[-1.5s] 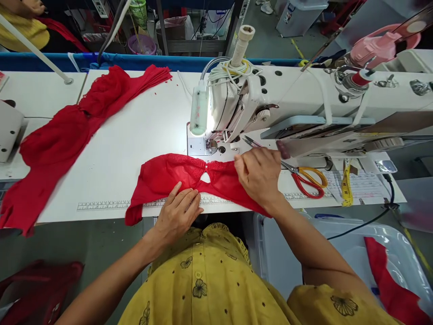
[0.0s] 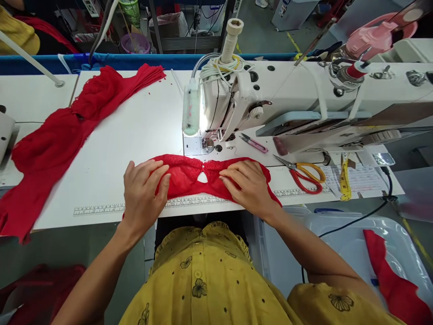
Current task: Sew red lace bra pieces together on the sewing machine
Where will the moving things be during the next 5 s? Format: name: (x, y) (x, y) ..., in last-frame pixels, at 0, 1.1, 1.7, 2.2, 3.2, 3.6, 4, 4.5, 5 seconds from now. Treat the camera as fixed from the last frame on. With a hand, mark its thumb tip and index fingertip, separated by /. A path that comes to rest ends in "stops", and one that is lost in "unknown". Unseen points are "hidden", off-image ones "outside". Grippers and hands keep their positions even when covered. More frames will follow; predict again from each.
red lace bra piece: (200, 177) (201, 178) (202, 177) (201, 177) (200, 177) (197, 176) (211, 190) (204, 190) (191, 190)
left hand: (167, 177)/(170, 168) (162, 183)/(167, 177) (213, 207)/(212, 188) (211, 207)/(211, 189) (166, 180)/(167, 170) (160, 162)/(158, 163) (186, 198)/(191, 195) (173, 182)/(183, 179) (182, 181)/(185, 182)
right hand: (224, 174)/(222, 176) (221, 183)/(218, 184) (217, 180)/(212, 175) (212, 189)/(210, 170) (209, 189)/(205, 184) (204, 191)/(199, 186) (212, 190)/(208, 191) (214, 184)/(202, 171) (224, 187)/(209, 172)

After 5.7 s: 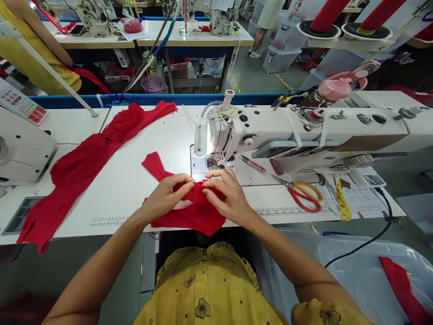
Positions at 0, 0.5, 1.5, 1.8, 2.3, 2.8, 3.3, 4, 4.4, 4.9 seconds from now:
left hand: (195, 183)/(197, 190) (198, 183)/(201, 191) (200, 188)/(203, 187) (198, 186)/(202, 186) (200, 191)/(204, 190) (202, 183)/(204, 188) (204, 186)/(204, 188) (201, 186)/(204, 189) (193, 184)/(200, 180) (196, 179)/(194, 190)
right hand: (208, 188)/(204, 189) (209, 188)/(207, 190) (207, 189)/(207, 186) (209, 194)/(204, 198) (213, 195)/(207, 195) (209, 185)/(210, 188) (210, 184)/(210, 188) (205, 185)/(201, 184) (215, 182)/(216, 188) (216, 185)/(216, 191)

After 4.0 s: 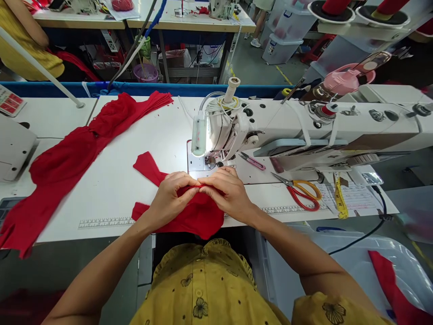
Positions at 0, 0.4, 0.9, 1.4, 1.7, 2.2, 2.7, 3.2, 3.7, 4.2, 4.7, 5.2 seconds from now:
red lace bra piece: (196, 209) (197, 209) (197, 208) (198, 209) (199, 210) (200, 212) (199, 212) (207, 210) (200, 206) (200, 204) (200, 203) (195, 202)
pink thread snips: (252, 161) (252, 161) (252, 161) (252, 161) (252, 161) (252, 161) (252, 161) (252, 161) (252, 161) (252, 160) (225, 195) (220, 186)
left hand: (199, 187)/(202, 190) (190, 184)/(197, 181) (193, 180)/(191, 191) (199, 188)/(199, 191) (194, 186)/(201, 185) (199, 187)/(201, 189) (193, 180)/(194, 189) (203, 197)/(199, 205) (199, 173)/(192, 181) (200, 176)/(201, 182) (202, 179)/(202, 184) (189, 171)/(190, 176)
right hand: (203, 186)/(198, 185) (213, 183)/(214, 189) (215, 186)/(215, 192) (207, 189)/(209, 193) (209, 189)/(207, 190) (208, 193)/(207, 193) (207, 193)/(205, 194) (209, 184)/(206, 187) (208, 183)/(207, 186) (255, 162)/(254, 160) (225, 200)/(232, 199) (219, 190)/(228, 191)

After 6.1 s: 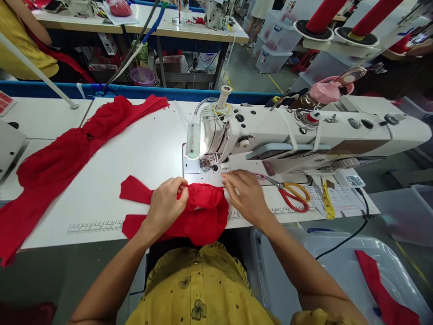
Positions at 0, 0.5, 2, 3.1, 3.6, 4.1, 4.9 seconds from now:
red lace bra piece: (193, 208) (186, 209) (193, 212) (142, 194) (194, 192) stops
left hand: (186, 189)/(188, 188) (185, 185)/(186, 181) (201, 191)/(199, 193) (148, 144)/(152, 149) (197, 167)/(191, 169) (196, 162)/(198, 163) (191, 181)/(196, 177)
right hand: (224, 179)/(221, 174) (206, 191)/(199, 193) (193, 194)/(198, 193) (157, 172)/(150, 165) (202, 188)/(199, 186) (203, 187)/(200, 183) (212, 182)/(204, 179)

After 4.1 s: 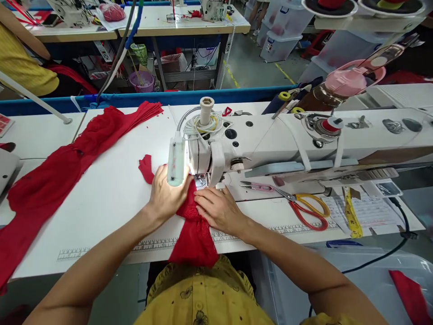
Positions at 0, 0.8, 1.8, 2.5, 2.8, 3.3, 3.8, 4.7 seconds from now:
red lace bra piece: (191, 209) (190, 210) (197, 210) (196, 209) (196, 207) (194, 207) (179, 209) (156, 204)
left hand: (188, 178)/(192, 178) (185, 197)/(192, 192) (190, 189)/(192, 188) (189, 189)/(189, 191) (190, 186)/(190, 187) (169, 275)/(169, 275) unknown
right hand: (198, 205)/(195, 200) (208, 199)/(200, 196) (212, 201)/(201, 200) stops

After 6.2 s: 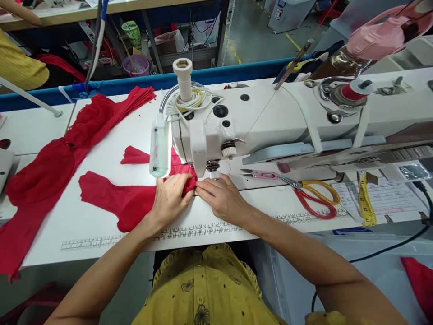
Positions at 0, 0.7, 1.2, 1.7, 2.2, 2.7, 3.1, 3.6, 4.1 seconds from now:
right hand: (210, 192)/(196, 192) (215, 191)/(199, 190) (215, 184)/(197, 179) (214, 186)/(195, 182) (209, 190)/(192, 185) (214, 193)/(195, 191) (217, 194)/(196, 190) (219, 189)/(197, 183) (217, 186)/(197, 181)

